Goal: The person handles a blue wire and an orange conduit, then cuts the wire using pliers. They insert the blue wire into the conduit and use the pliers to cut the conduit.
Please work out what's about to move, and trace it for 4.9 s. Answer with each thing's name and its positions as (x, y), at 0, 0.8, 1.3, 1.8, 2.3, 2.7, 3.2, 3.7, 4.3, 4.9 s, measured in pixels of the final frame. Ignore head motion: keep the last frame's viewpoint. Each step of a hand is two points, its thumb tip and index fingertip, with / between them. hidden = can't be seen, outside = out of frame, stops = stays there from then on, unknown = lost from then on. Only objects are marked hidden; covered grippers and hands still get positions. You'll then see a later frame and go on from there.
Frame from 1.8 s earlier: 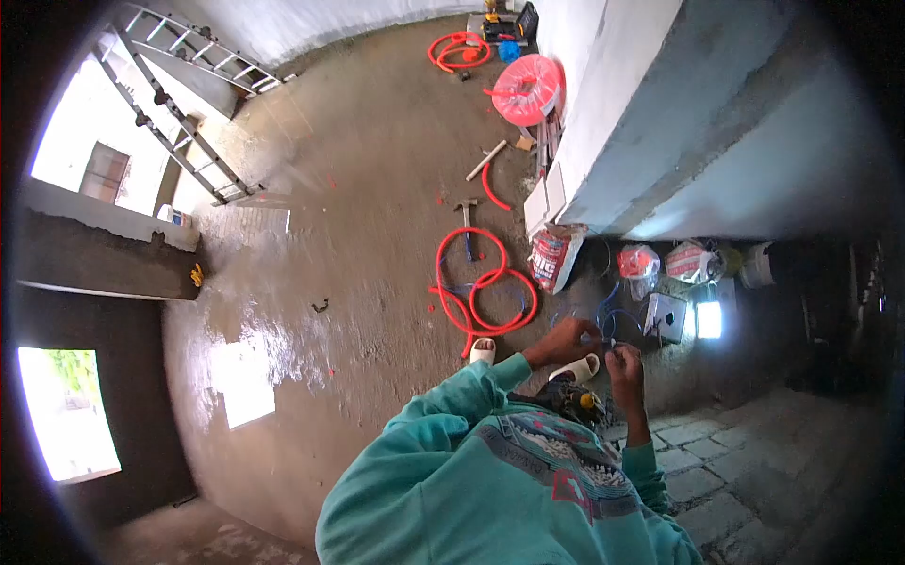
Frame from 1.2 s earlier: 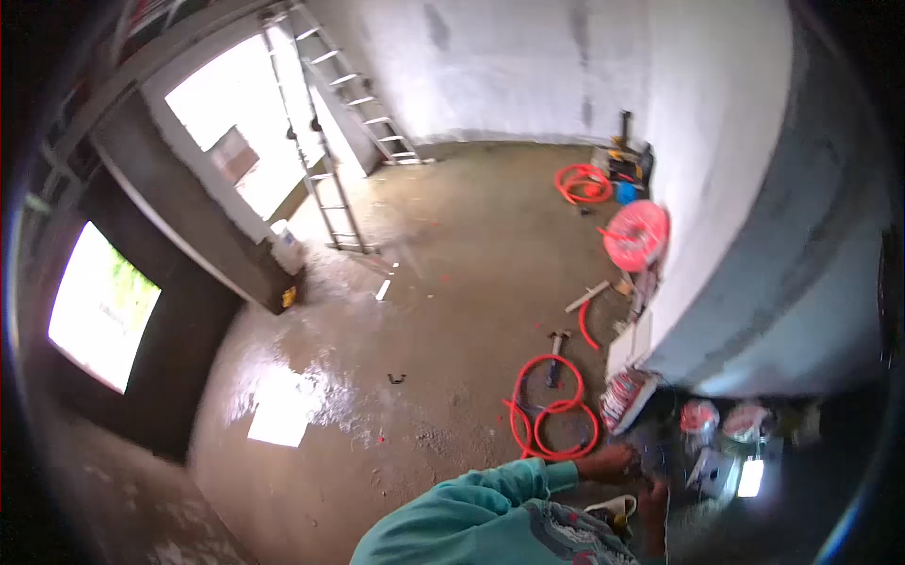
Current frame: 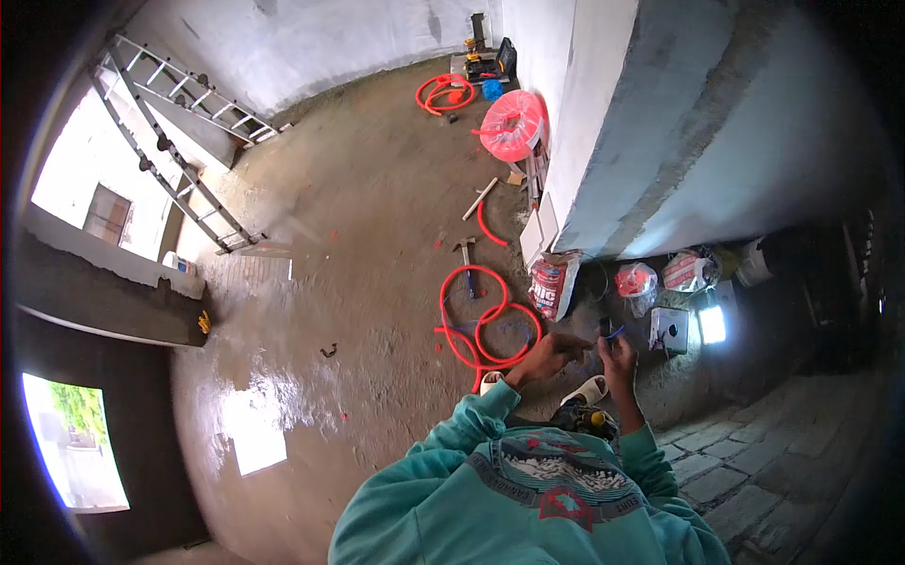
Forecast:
black electrical tape roll: (605, 328) (601, 329) (598, 335) (615, 328) (591, 338) (591, 346) hidden hidden hidden hidden
left hand: (569, 357)/(588, 342) (583, 340)/(586, 334) (585, 346)/(586, 340) (573, 359)/(586, 350) (580, 347)/(583, 328) (582, 348)/(586, 335) (577, 357)/(585, 344) (580, 345)/(582, 324) (579, 345)/(576, 318) (581, 360)/(584, 345)
right hand: (600, 337)/(601, 333) (599, 342)/(598, 340) (600, 345)/(599, 345) (616, 330)/(612, 332) (596, 350)/(592, 347) (595, 355)/(595, 356) (593, 355)/(588, 342) (579, 337)/(576, 327) (590, 329)/(588, 319) (595, 340)/(594, 330)

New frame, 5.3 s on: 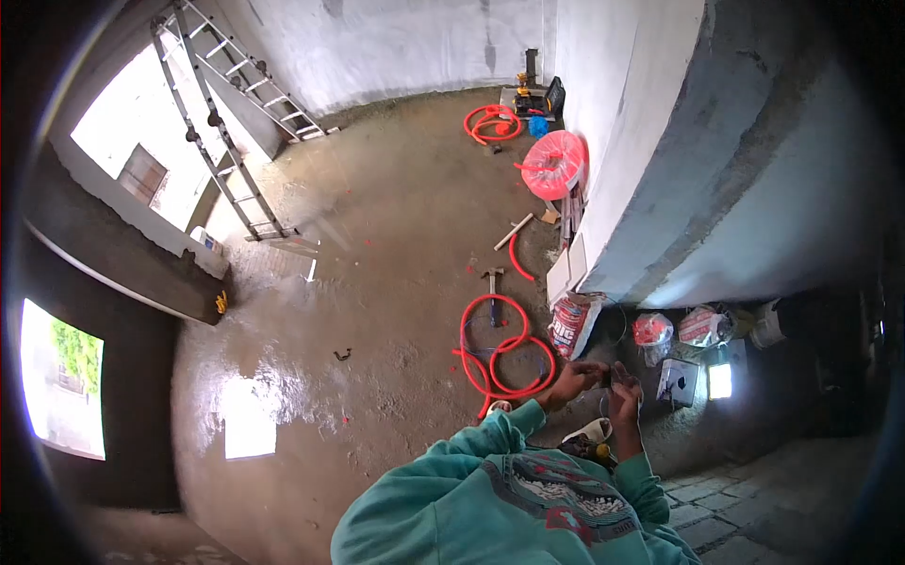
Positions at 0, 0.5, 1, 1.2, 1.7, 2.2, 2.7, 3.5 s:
blue wire: hidden (629, 380) (612, 395) (613, 390) (613, 377) hidden hidden hidden
black electrical tape roll: (607, 377) (604, 386) (623, 390) (632, 391) hidden hidden hidden hidden
left hand: (599, 372)/(606, 366) (601, 380)/(600, 374) (584, 372)/(587, 367) (619, 385)/(621, 391) (561, 355)/(560, 350) (405, 471)/(409, 478) (345, 280)/(346, 286) (404, 143)/(393, 151)
right hand: (620, 383)/(626, 365) (601, 391)/(599, 383) (624, 444)/(596, 439) (625, 394)/(630, 380) (672, 400)/(677, 394) (625, 468)/(625, 462) (519, 319)/(528, 324) (472, 112)/(472, 112)

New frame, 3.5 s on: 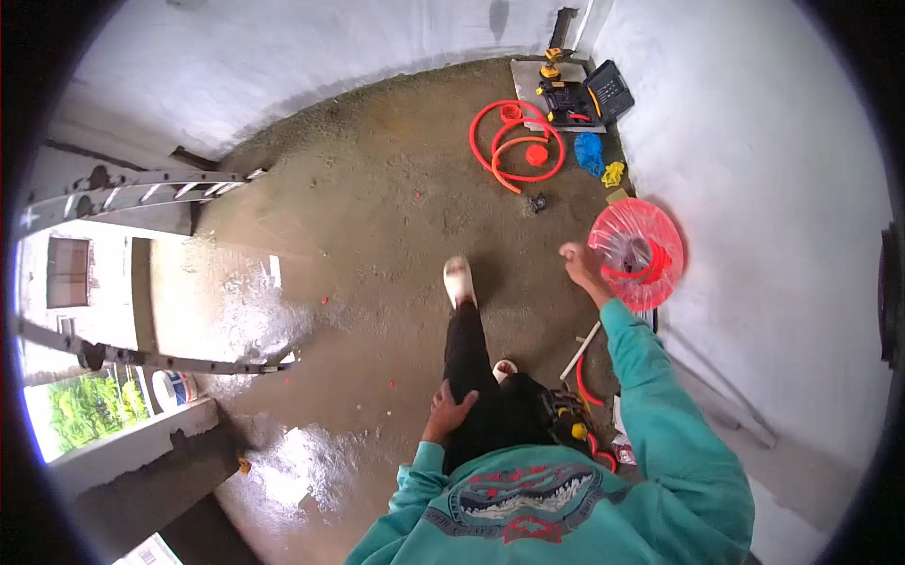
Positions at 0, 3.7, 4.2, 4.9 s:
short orange conduit piece: (496, 155) hidden hidden (142, 131)

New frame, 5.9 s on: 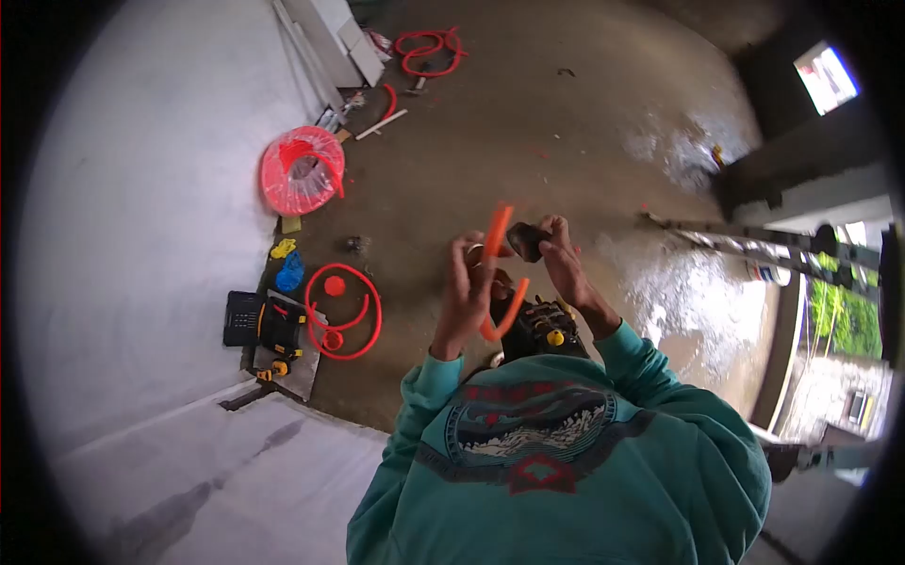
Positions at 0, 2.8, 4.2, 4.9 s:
black electrical tape roll: (526, 242) outside stops
short orange conduit piece: (492, 261) outside outside outside
left hand: (493, 254)/(493, 234) outside outside outside
right hand: (548, 236)/(539, 225) outside outside outside

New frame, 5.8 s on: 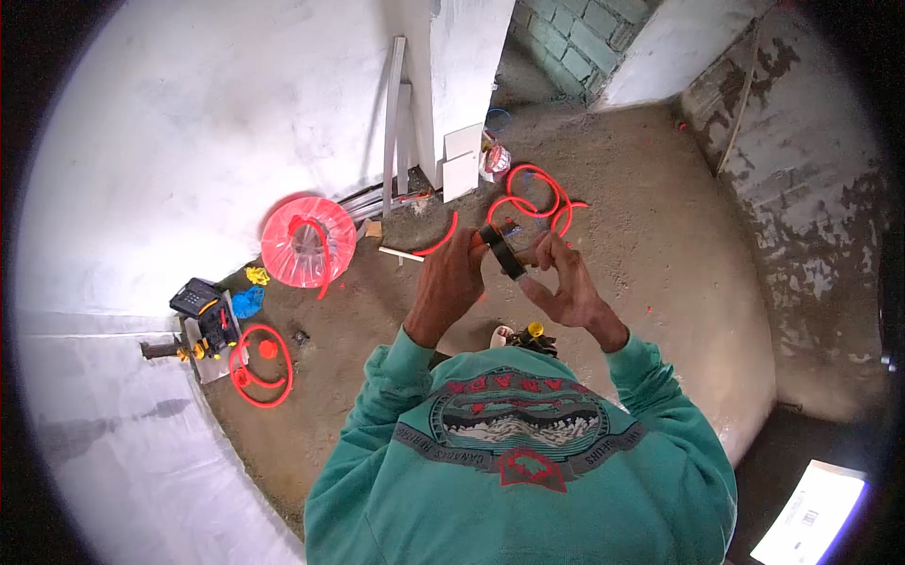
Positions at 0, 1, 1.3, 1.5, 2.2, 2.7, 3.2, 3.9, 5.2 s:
black electrical tape roll: (506, 257) (503, 257) (498, 217) (508, 234) (490, 251) (470, 254) (497, 240) (500, 248) hidden
short orange conduit piece: (478, 240) (480, 261) (537, 199) (457, 232) (487, 302) (474, 334) (481, 314) (465, 312) (454, 302)
left hand: (479, 249)/(475, 236) (475, 241)/(471, 223) (489, 243)/(483, 221) (473, 227)/(468, 206) (500, 233)/(485, 237) (471, 233)/(474, 240) (488, 237)/(486, 214) (495, 234)/(489, 243) (437, 220)/(423, 225)
right hand: (527, 275)/(542, 262) (539, 265)/(537, 251) (525, 224)/(533, 204) (509, 253)/(524, 217) (481, 269)/(487, 250) (469, 267)/(468, 251) (504, 248)/(505, 233) (498, 255)/(498, 243) (564, 308)/(548, 287)

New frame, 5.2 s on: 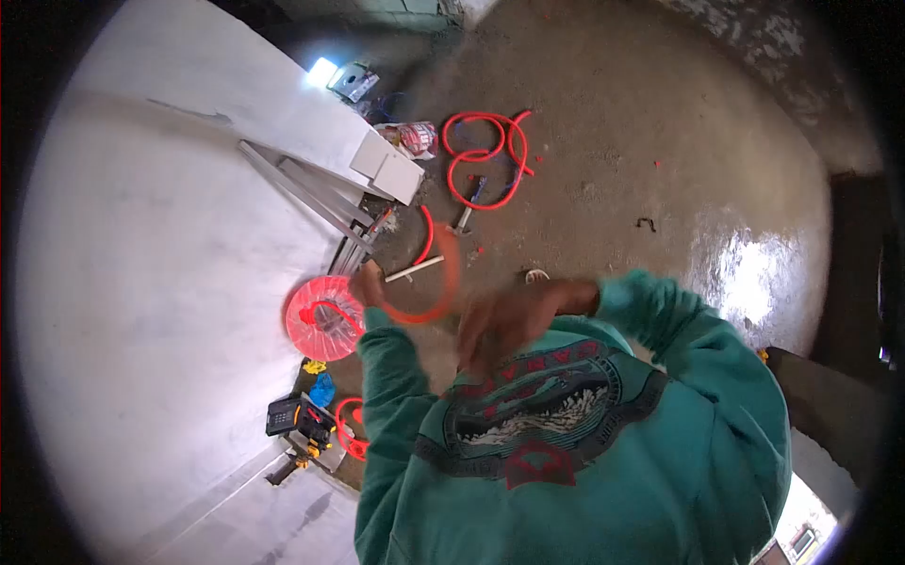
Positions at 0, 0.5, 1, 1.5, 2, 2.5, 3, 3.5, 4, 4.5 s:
blue wire: (387, 105) (387, 105) (387, 105) (387, 105) (387, 105) (387, 105) (377, 85) (356, 21) (316, 2) outside
short orange conduit piece: (440, 307) (461, 287) (472, 178) (476, 50) (434, 17) (397, 44) (395, 56) (349, 20) outside outside
left hand: (374, 255)/(370, 265) (367, 230)/(383, 261) (435, 138)/(450, 158) (437, 38)/(455, 48) (409, 16)/(417, 19) (390, 52)/(400, 50) (387, 68)/(393, 64) (337, 32)/(347, 28) outside outside
right hand: (480, 289)/(464, 271) (596, 270)/(584, 237) (593, 144)/(583, 125) (637, 64)/(637, 64) outside (395, 74)/(394, 76) (383, 79)/(389, 82) (372, 13)/(374, 19) (301, 4)/(308, 7) outside

